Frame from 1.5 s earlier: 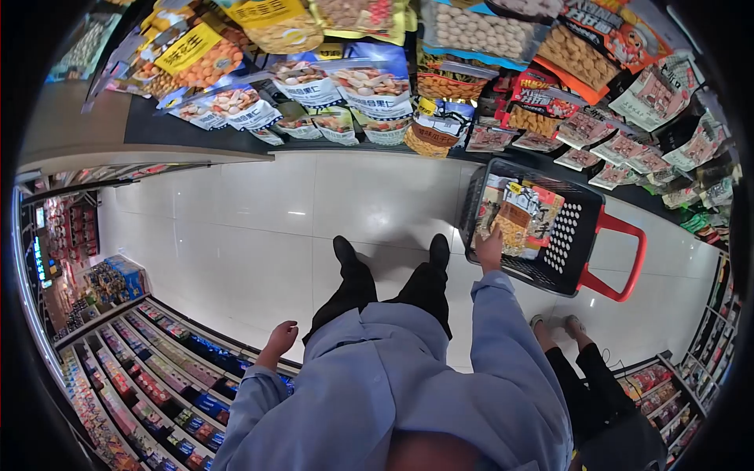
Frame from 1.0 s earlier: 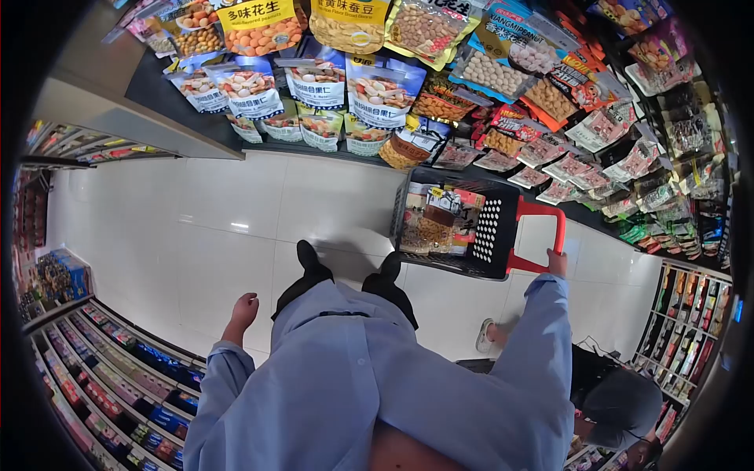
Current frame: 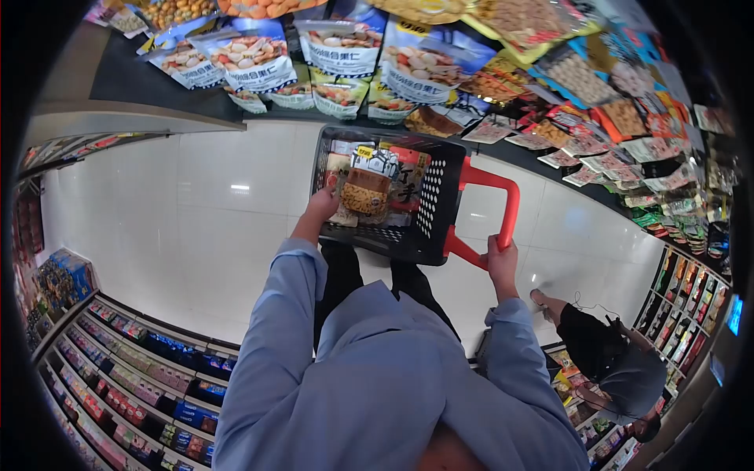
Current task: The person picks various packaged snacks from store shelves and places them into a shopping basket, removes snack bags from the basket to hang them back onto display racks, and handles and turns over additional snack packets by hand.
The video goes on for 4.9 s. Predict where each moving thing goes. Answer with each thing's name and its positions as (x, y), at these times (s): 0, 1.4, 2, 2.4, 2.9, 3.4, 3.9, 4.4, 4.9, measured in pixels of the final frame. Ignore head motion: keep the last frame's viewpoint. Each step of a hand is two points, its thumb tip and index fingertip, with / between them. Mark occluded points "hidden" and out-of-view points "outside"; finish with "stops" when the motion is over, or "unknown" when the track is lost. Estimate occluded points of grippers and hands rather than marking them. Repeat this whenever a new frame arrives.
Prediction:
black shopping basket with red handle: (391, 194) (349, 174) stops
brown and white sunflower kernel pouch: (369, 180) (312, 311) hidden hidden hidden hidden hidden hidden hidden
left hand: (336, 197)/(333, 189) (211, 148)/(236, 132) (353, 232)/(381, 120) unknown
right hand: (492, 237)/(492, 240) (479, 195)/(486, 154) (535, 312)/(621, 116) unknown

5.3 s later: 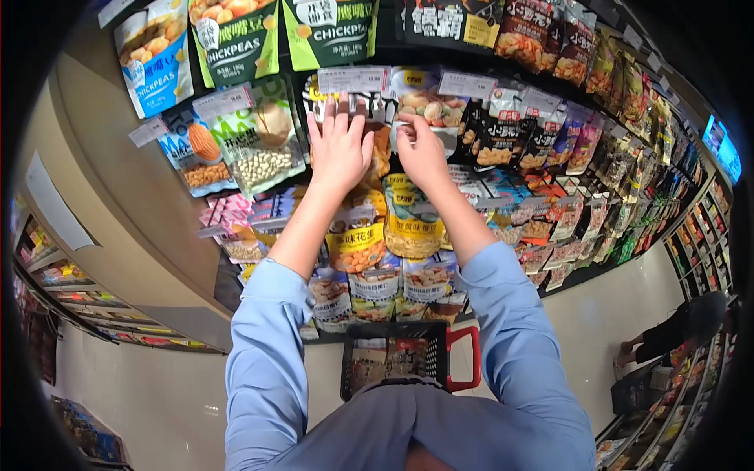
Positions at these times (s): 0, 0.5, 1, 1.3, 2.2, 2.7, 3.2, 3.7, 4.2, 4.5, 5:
black shopping basket with red handle: (396, 357) (396, 357) (403, 361) (404, 359) (401, 355) (412, 360) stops
cream and clear sunflower seed bag: (368, 365) (368, 365) (368, 365) (373, 373) (378, 380) (411, 343) (462, 276) (461, 259) (465, 258) (458, 263) (451, 270)
left hand: (369, 138)/(362, 109) (359, 410)/(350, 404) (383, 391)/(377, 389) (379, 380)/(376, 376) (373, 364)/(371, 361) (405, 348)/(400, 344) (436, 306)/(422, 277) (451, 294)/(454, 279) (452, 296)/(450, 277) (448, 300)/(445, 281) (442, 310)/(438, 290)
right hand: (400, 137)/(402, 127) (465, 330)/(473, 314) (468, 322)/(470, 322) (467, 320)/(468, 320) (465, 320)/(469, 318) (454, 325)/(460, 304) (486, 293)/(480, 277) (502, 268)/(486, 261) (504, 274)/(492, 260) (498, 285)/(492, 261) (489, 296)/(486, 268)

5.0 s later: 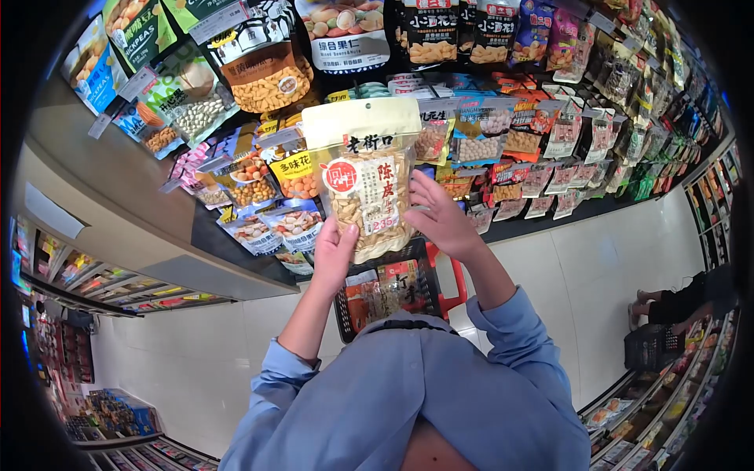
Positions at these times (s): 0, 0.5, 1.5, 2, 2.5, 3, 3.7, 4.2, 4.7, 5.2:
black shopping basket with red handle: (386, 290) (386, 290) (386, 290) (386, 290) (386, 290) (383, 285) (384, 284) (403, 280) (421, 277) (421, 285)
cream and clear sunflower seed bag: (366, 180) (405, 264) (411, 310) (417, 320) (424, 320) stops
left hand: (355, 227)/(355, 205) (366, 281)/(371, 255) (373, 317)/(372, 307) (368, 329)/(366, 317) (332, 355)/(328, 350) (349, 304)/(350, 299) (344, 186)/(347, 164) (359, 137)/(358, 112) (435, 47)/(412, 40) (452, 39)/(450, 38)
right hand: (409, 209)/(416, 176) (424, 232)/(415, 231) (418, 290)/(415, 287) (417, 299)/(416, 298) (428, 264)/(430, 256) (454, 253)/(454, 261) (461, 253)/(461, 265) (482, 254)/(481, 265) (490, 256)/(493, 260) (496, 248)/(500, 244)

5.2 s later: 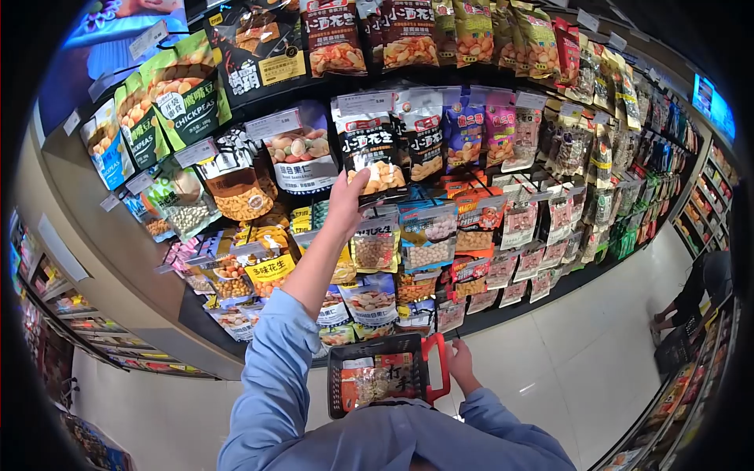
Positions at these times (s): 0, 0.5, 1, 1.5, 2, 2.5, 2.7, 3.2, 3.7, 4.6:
black and white peanut bag: (370, 146) (379, 165) (393, 229) (416, 244) (402, 300) (385, 330) (385, 347) (369, 385) (387, 374) (387, 374)
left hand: (366, 169)/(370, 165) (367, 199)/(374, 192) (388, 280)/(385, 256) (408, 308)/(382, 267) (385, 341)/(380, 313) (377, 356)/(375, 344) (377, 368)/(372, 357) (366, 397)/(358, 394) (368, 402)/(362, 397) (350, 425)/(345, 422)
right hand: (447, 345)/(453, 339) (430, 251)/(426, 242) (406, 245)/(405, 225) (426, 262)/(408, 256) (381, 330)/(388, 297) (387, 328)/(382, 321) (389, 331)/(383, 328) (413, 367)/(412, 364) (427, 358)/(426, 355) (416, 156)/(415, 153)

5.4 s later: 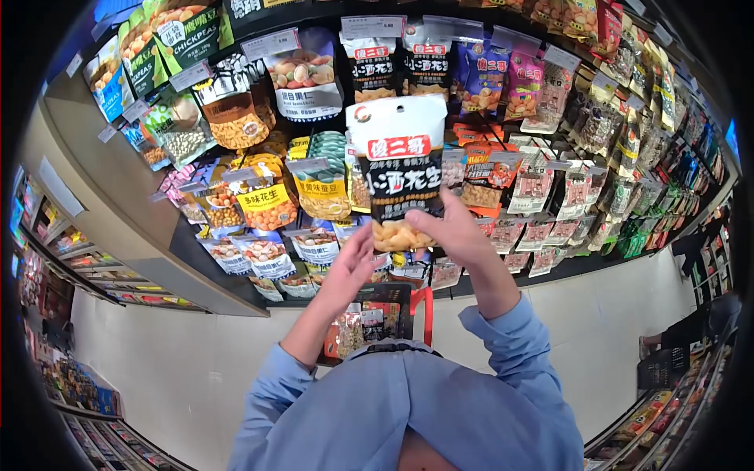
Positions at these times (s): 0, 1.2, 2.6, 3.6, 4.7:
black shopping basket with red handle: (368, 324) (368, 324) (376, 316) (392, 328) (398, 329)
black and white peanut bag: (401, 174) (364, 318) hidden hidden hidden
left hand: (376, 262)/(375, 230) (344, 327)/(341, 308) (374, 350)/(369, 342) (344, 376)/(341, 373) (357, 379)/(351, 378)
right hand: (409, 214)/(408, 189) (376, 292)/(367, 306) (428, 312)/(427, 314) (460, 306)/(469, 303) (481, 94)/(480, 91)

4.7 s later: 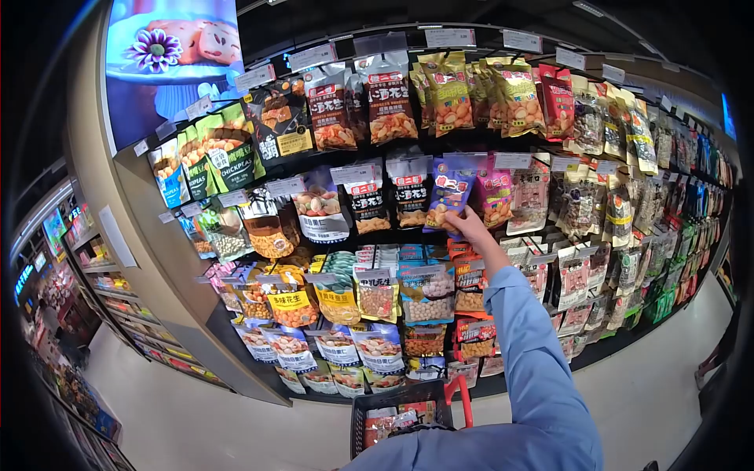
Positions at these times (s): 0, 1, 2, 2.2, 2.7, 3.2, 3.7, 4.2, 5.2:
purple peanut snack bag: (449, 197) (394, 321) (401, 336) (393, 338) (392, 380) (401, 415) (423, 419) (426, 400) (426, 400)
left hand: (355, 460)/(351, 459) (373, 363)/(382, 342) (392, 380)/(390, 360) (384, 380)/(382, 363) (364, 394)/(369, 376) (356, 460)/(346, 443) outside (362, 452)/(360, 449) (368, 465)/(364, 463)
right hand: (447, 214)/(452, 210) (399, 346)/(397, 330) (400, 341)/(395, 339) (400, 342)/(395, 336) (410, 371)/(404, 369) (410, 405)/(412, 408) (430, 412)/(434, 410) (438, 414)/(436, 415) (444, 298)/(449, 289)

